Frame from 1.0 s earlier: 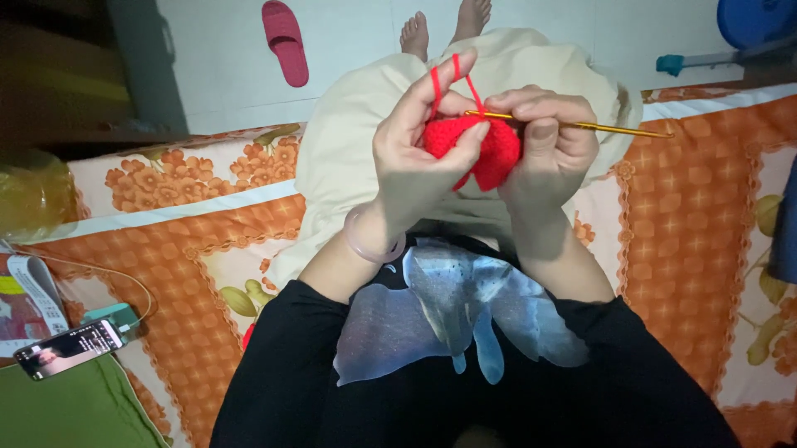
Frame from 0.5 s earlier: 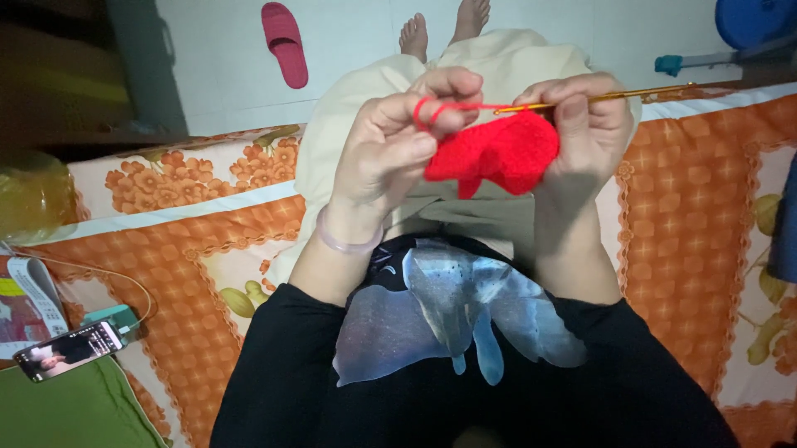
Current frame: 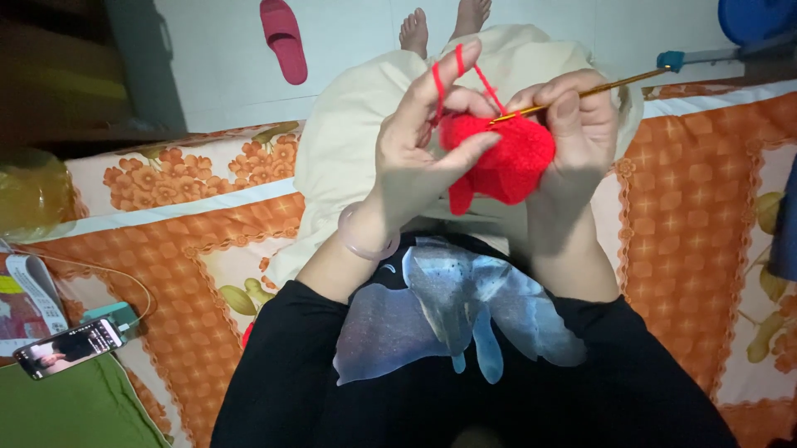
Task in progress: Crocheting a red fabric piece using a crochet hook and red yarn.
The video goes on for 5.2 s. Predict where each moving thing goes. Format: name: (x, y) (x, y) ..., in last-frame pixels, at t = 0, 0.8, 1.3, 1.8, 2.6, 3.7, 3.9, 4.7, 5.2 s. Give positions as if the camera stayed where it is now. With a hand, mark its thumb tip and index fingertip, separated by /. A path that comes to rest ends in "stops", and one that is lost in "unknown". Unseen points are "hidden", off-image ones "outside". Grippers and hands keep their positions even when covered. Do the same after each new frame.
red crocheted fabric piece: (502, 157) (493, 157) (486, 149) (478, 145) (478, 144) (494, 141) (487, 135) (482, 147) (477, 150)
gold crochet hook: (579, 95) (605, 90) (606, 130) (542, 167) (581, 157) (561, 142) (527, 103) (515, 97) (551, 132)
left hand: (494, 132)/(468, 48) (470, 120)/(452, 49) (469, 117)/(446, 51) (473, 115)/(427, 45) (457, 108)/(433, 51) (478, 113)/(475, 89) (470, 105)/(468, 88) (461, 105)/(460, 81) (480, 125)/(447, 62)
right hand: (566, 94)/(544, 99) (569, 94)/(548, 98) (548, 120)/(525, 111) (514, 137)/(503, 113) (558, 147)/(539, 136) (533, 110)/(530, 99) (522, 95)/(522, 68) (522, 90)/(517, 71) (520, 126)/(515, 115)

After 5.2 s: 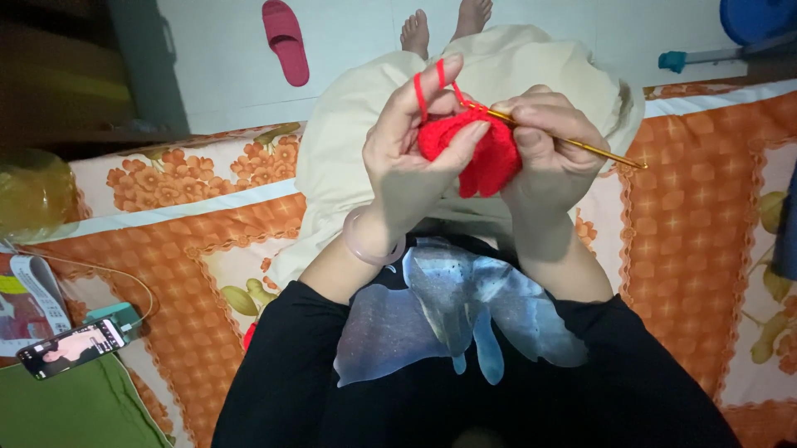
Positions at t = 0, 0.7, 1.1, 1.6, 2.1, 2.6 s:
red crocheted fabric piece: (479, 152) (493, 144) (502, 145) (491, 143) stops
gold crochet hook: (553, 134) (554, 108) (552, 129) (564, 122) (560, 133) (560, 123)
left hand: (482, 127)/(450, 65) (472, 131)/(471, 94) (492, 145)/(518, 134) (480, 126)/(468, 81) (481, 122)/(449, 48) (483, 118)/(465, 66)
right hand: (522, 128)/(517, 117) (544, 100)/(535, 83) (527, 109)/(520, 94) (537, 108)/(532, 89) (541, 121)/(533, 103) (538, 112)/(527, 97)

